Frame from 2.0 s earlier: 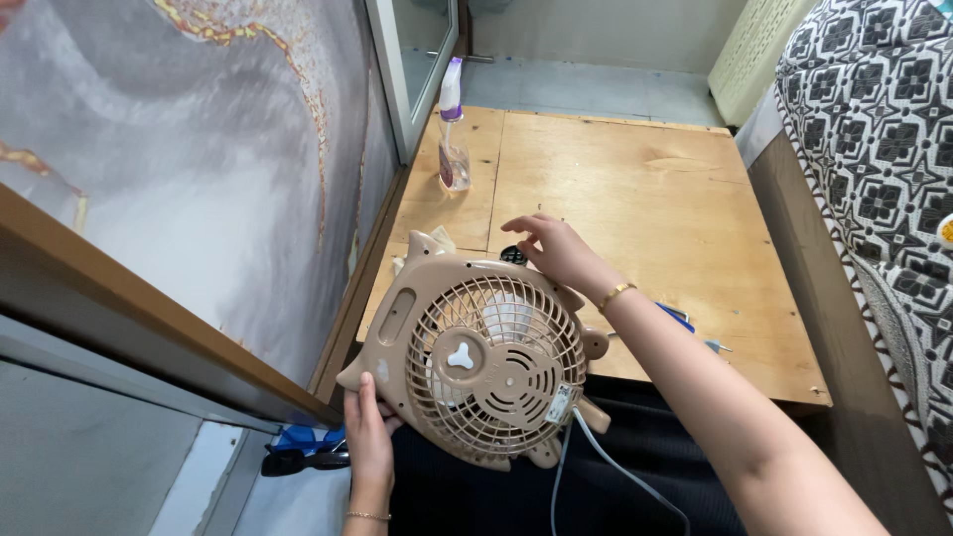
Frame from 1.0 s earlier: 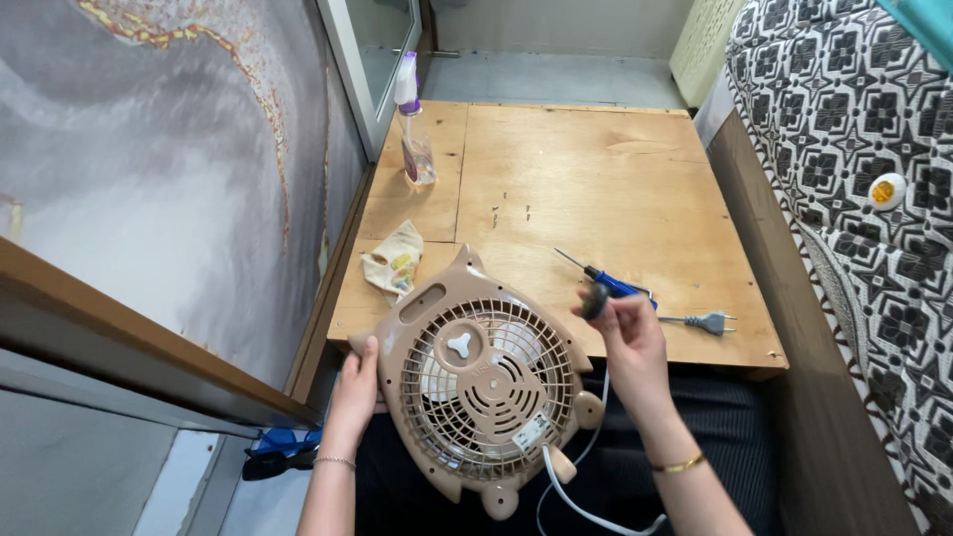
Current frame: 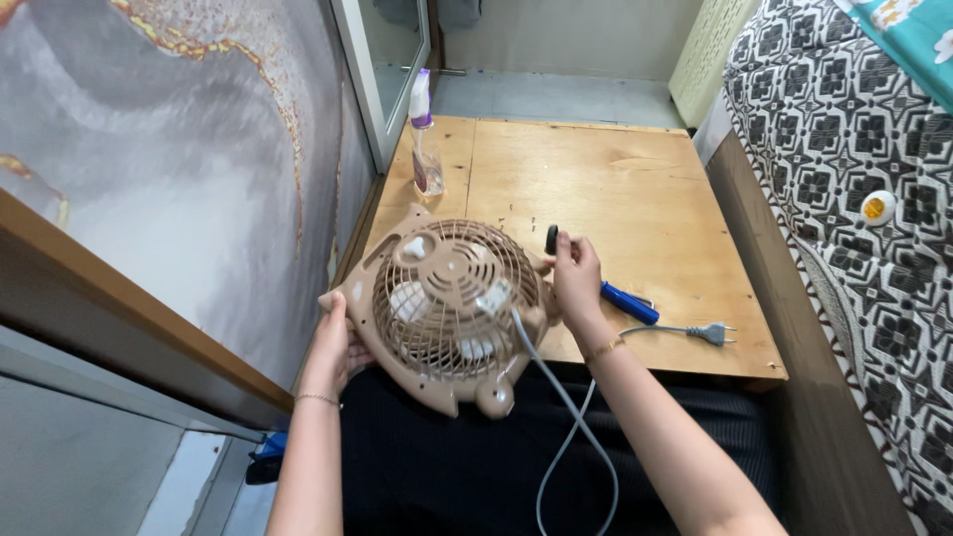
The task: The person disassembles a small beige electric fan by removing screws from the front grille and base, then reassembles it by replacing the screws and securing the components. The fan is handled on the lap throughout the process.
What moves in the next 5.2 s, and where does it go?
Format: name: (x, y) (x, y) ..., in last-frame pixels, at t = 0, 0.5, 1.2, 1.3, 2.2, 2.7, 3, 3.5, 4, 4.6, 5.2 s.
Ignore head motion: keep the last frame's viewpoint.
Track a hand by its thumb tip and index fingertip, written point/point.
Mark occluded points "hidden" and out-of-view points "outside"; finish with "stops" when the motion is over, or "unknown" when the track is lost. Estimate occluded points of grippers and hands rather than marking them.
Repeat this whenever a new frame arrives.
small beige electric fan: (447, 305) (444, 292) (444, 295) (445, 293) (453, 287) (451, 287) (451, 290) (452, 290) (453, 292) stops
round black plastic cap: (552, 240) (541, 227) (499, 398) (502, 397) (506, 385) (506, 388) (503, 387) (504, 388) (500, 384) hidden hidden
left hand: (336, 293)/(357, 304) (335, 284)/(355, 297) (401, 356)/(433, 342) (418, 359)/(424, 344) (450, 335)/(421, 335) (453, 336)/(422, 336) (454, 339)/(419, 342) (455, 339)/(427, 339) (458, 344)/(426, 343) (458, 350)/(435, 349) (479, 359)/(508, 364)
right hand: (564, 236)/(557, 250) (550, 219)/(547, 233) (500, 407)/(497, 371) (503, 408)/(495, 379) (509, 380)/(501, 376) (511, 390)/(505, 384) (512, 383)/(502, 381) (513, 388)/(503, 378) (539, 370)/(520, 376) (551, 354)/(517, 370) (545, 380)/(529, 373)

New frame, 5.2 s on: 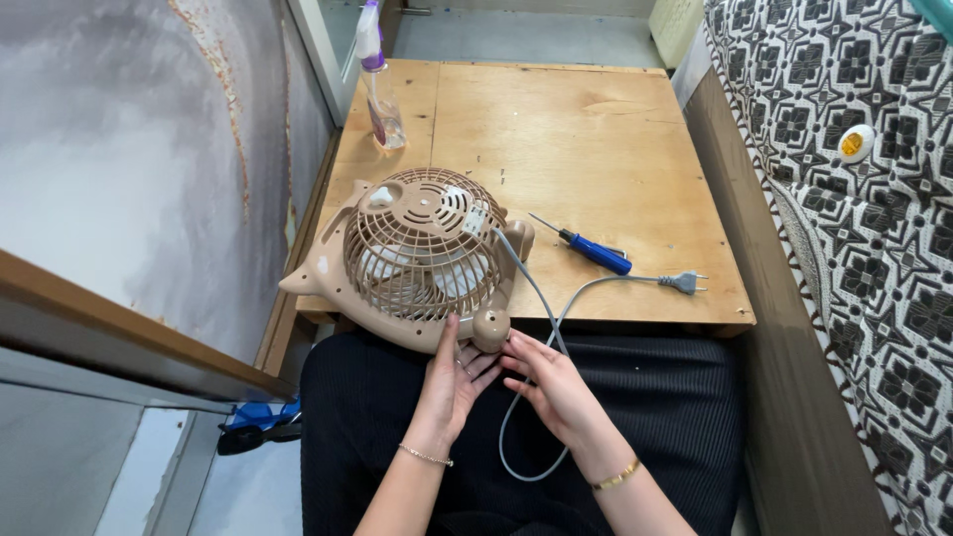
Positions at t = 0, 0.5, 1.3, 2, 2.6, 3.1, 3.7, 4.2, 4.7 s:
blue-handled screwdriver: (590, 250) (590, 250) (590, 250) (590, 250) (590, 250) (590, 250) (590, 250) (593, 234) (583, 224)
small metal screw: hidden (475, 175) hidden hidden (495, 305) (496, 327) hidden hidden hidden
left hand: (449, 322)/(481, 325) (448, 341)/(464, 338) (447, 335)/(463, 336) (448, 334)/(463, 335) (455, 339)/(470, 332) (464, 335)/(479, 338) stops
right hand: (517, 340)/(502, 333) (579, 217)/(566, 214) (480, 188)/(476, 188) (489, 188)/(492, 187) (506, 311)/(506, 298) (524, 348)/(507, 327) (567, 262)/(566, 247) (601, 244)/(608, 230) (591, 220)/(611, 168)

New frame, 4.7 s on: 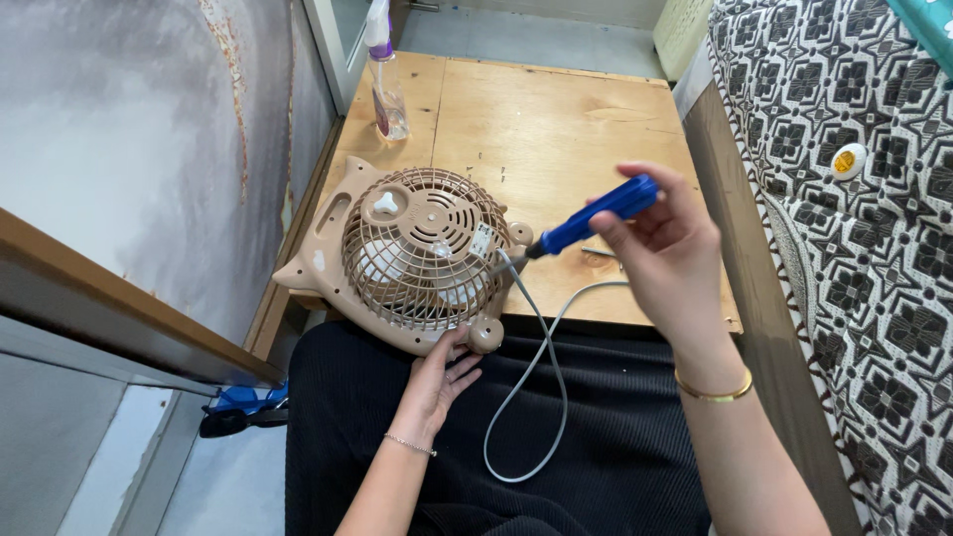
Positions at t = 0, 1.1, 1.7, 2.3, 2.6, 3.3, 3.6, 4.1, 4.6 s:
blue-handled screwdriver: (584, 222) (514, 241) (538, 241) (539, 249) (538, 261) (549, 244) (539, 249) (549, 244) (534, 248)
left hand: (458, 330)/(464, 330) (478, 302)/(484, 303) (527, 319)/(509, 307) (535, 275)/(522, 243) (547, 273)/(524, 246) (545, 262)/(541, 230) (535, 255)/(524, 213) (529, 253)/(536, 221) (537, 258)/(523, 206)
right hand: (591, 220)/(614, 169) (499, 251)/(504, 200) (509, 253)/(540, 237) (556, 267)/(544, 234) (514, 230)/(553, 240) (546, 238)/(533, 215) (517, 227)/(542, 224) (558, 243)/(549, 219) (522, 223)/(541, 218)

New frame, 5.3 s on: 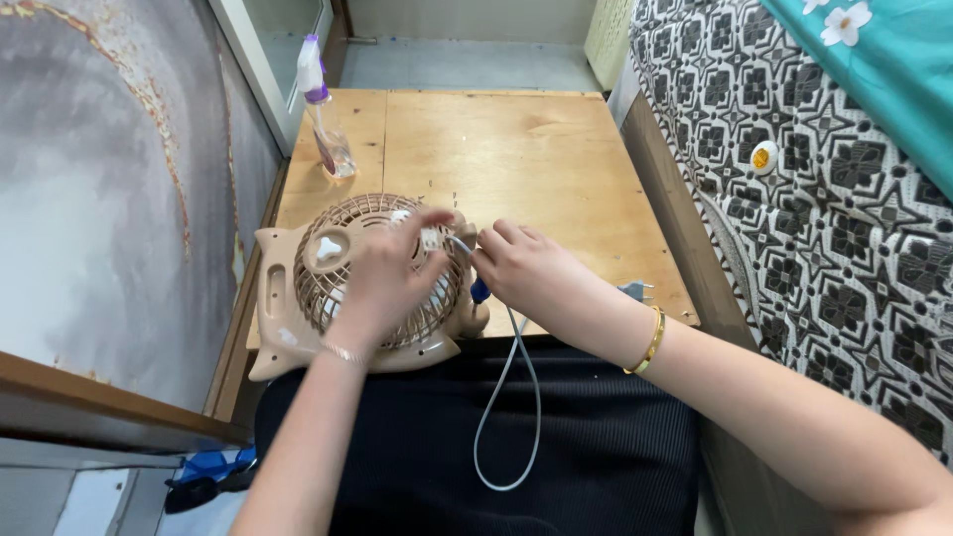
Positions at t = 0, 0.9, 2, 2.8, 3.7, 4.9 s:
left hand: (440, 255)/(442, 218) (413, 222)/(416, 196) stops
right hand: (508, 276)/(487, 253) (478, 300)/(476, 287) (482, 283)/(481, 274) (505, 265)/(473, 251) (500, 296)/(491, 280) (494, 309)/(479, 261)

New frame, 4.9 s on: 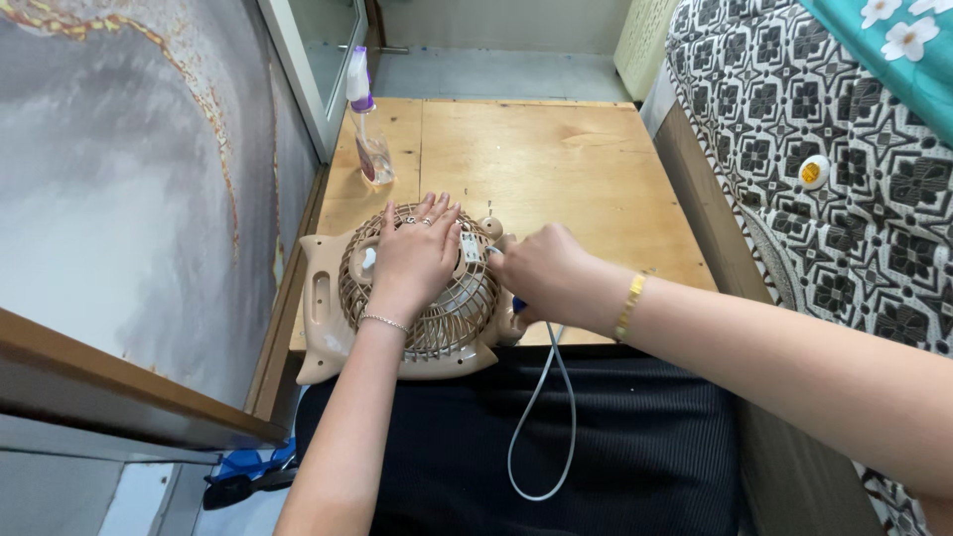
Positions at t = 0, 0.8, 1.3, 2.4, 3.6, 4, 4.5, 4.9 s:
right hand: (533, 319)/(518, 272) (525, 312)/(546, 298) (530, 313)/(516, 303) (522, 306)/(530, 300) (528, 307)/(526, 299) (501, 314)/(501, 289) (540, 296)/(526, 285) (516, 302)/(530, 288)

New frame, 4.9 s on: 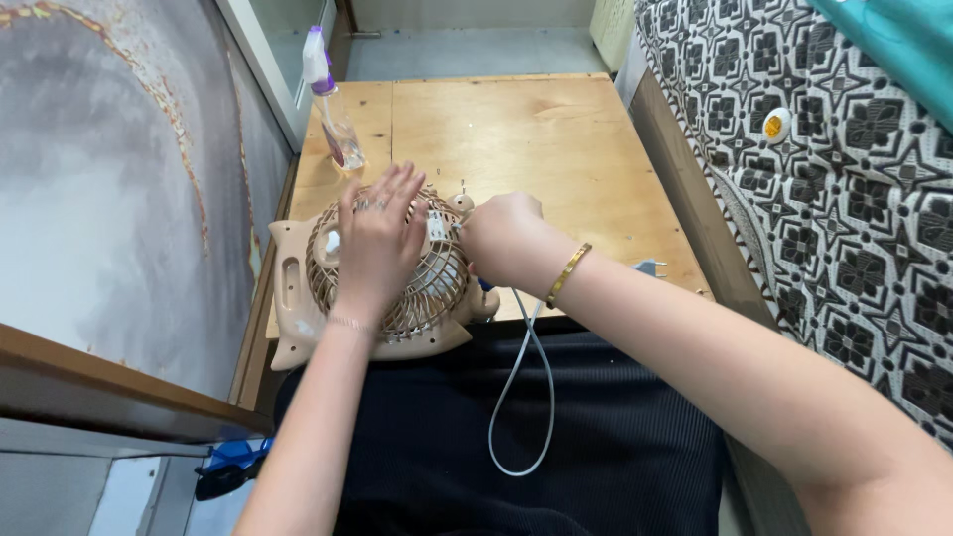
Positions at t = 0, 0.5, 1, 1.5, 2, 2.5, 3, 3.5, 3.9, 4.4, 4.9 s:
blue-handled screwdriver: (487, 278) (484, 259) (490, 248) (489, 250) (483, 260) (477, 268) (483, 251) (485, 276) (479, 274) (483, 256) (473, 267)
left hand: (425, 204)/(422, 172) (502, 286)/(465, 242) (500, 275)/(481, 228) (493, 264)/(482, 233) (492, 262)/(464, 225) (502, 257)/(462, 215) (493, 260)/(483, 228) (500, 276)/(479, 251) (488, 269)/(476, 257) (496, 279)/(480, 236) (488, 270)/(476, 264)
right hand: (483, 273)/(497, 259) (491, 267)/(468, 225) (481, 243)/(501, 223) (499, 245)/(479, 211) (481, 236)/(492, 229) (481, 238)/(491, 226) (488, 235)/(486, 226) (474, 241)/(486, 235) (466, 245)/(485, 230) (473, 257)/(488, 228) (463, 250)/(484, 231)

